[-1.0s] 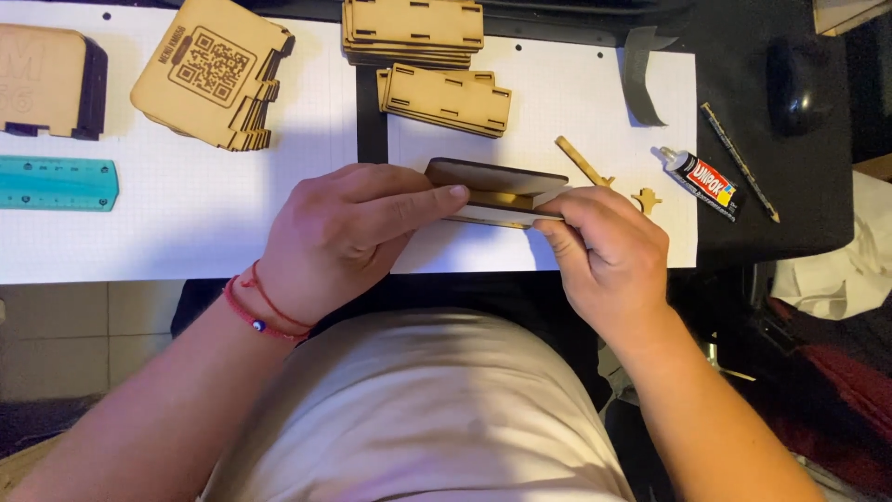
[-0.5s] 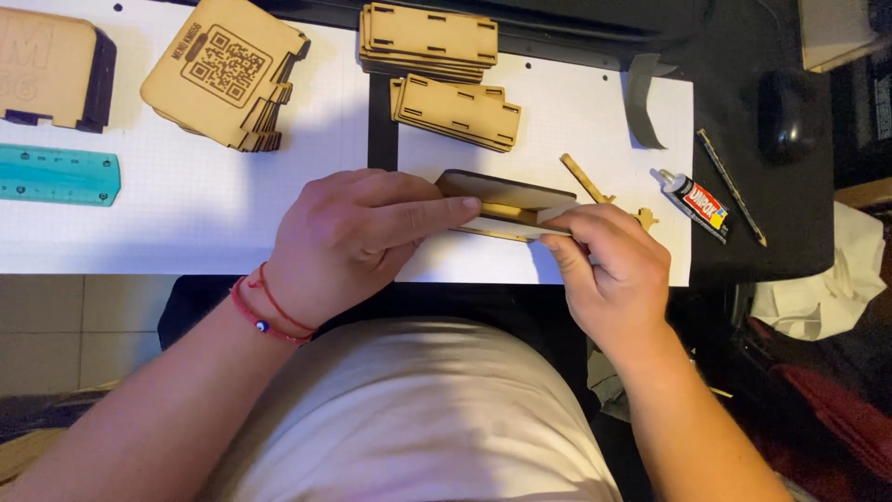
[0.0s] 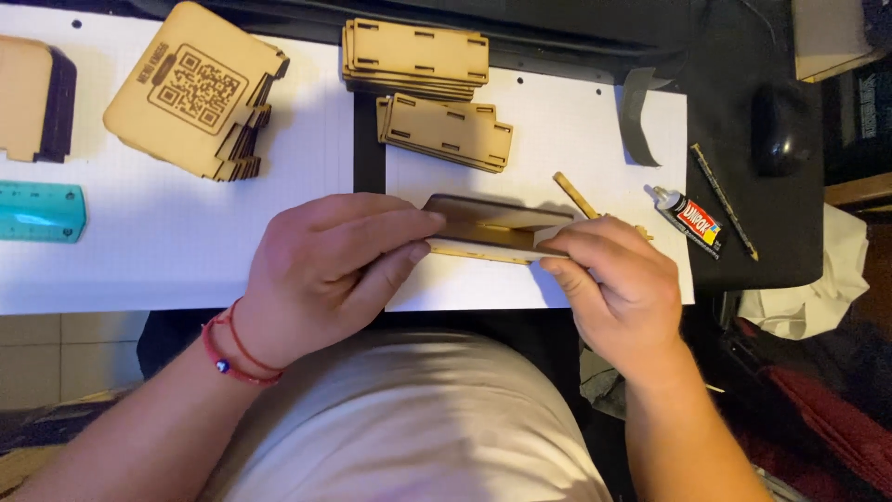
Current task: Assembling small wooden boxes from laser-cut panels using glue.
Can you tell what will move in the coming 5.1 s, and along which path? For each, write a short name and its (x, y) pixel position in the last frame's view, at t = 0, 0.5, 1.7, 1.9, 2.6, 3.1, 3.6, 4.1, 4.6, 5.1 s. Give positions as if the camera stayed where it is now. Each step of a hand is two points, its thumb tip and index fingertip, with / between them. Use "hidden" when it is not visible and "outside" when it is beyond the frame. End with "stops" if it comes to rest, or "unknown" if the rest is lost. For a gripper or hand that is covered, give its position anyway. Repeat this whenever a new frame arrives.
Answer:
partly assembled wooden box with two upright panels: (495, 231) (492, 239) (503, 241) stops
left hand: (417, 244)/(437, 226) (442, 285)/(457, 233) (479, 277)/(507, 198) (479, 280)/(507, 199) (477, 275)/(505, 198) (482, 277)/(507, 192) (488, 271)/(507, 189) (477, 276)/(510, 189) (476, 283)/(512, 193) (477, 284)/(512, 191)
right hand: (544, 257)/(544, 251) (568, 263)/(558, 262) (496, 302)/(520, 210) (497, 302)/(520, 209) (498, 302)/(521, 210) (493, 304)/(518, 209) (491, 299)/(520, 207) stops

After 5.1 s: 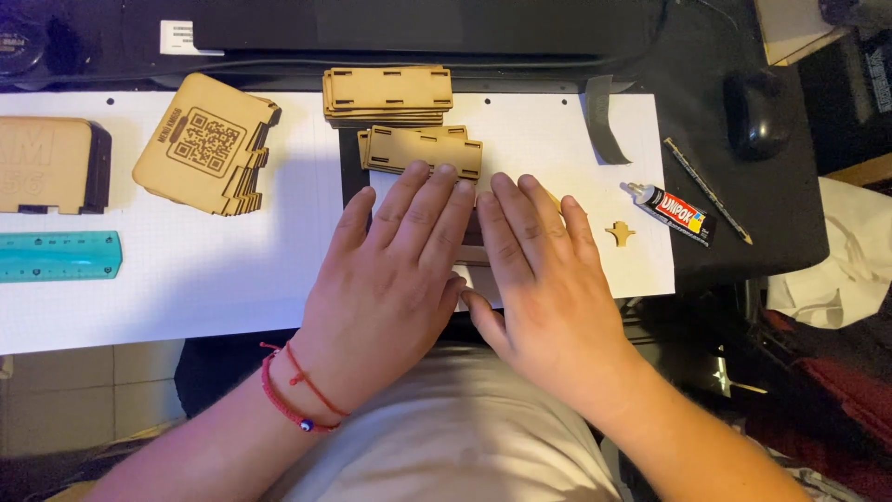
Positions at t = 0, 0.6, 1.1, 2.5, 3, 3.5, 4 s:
left hand: (454, 278)/(469, 188) (450, 280)/(469, 188) (457, 277)/(470, 186) (452, 270)/(468, 190) (449, 296)/(481, 190) (393, 264)/(391, 202) (419, 278)/(426, 236)
right hand: (469, 294)/(484, 199) (468, 294)/(484, 200) (468, 288)/(486, 197) (465, 289)/(488, 201) (494, 294)/(551, 194) (525, 290)/(522, 268) (524, 285)/(518, 258)

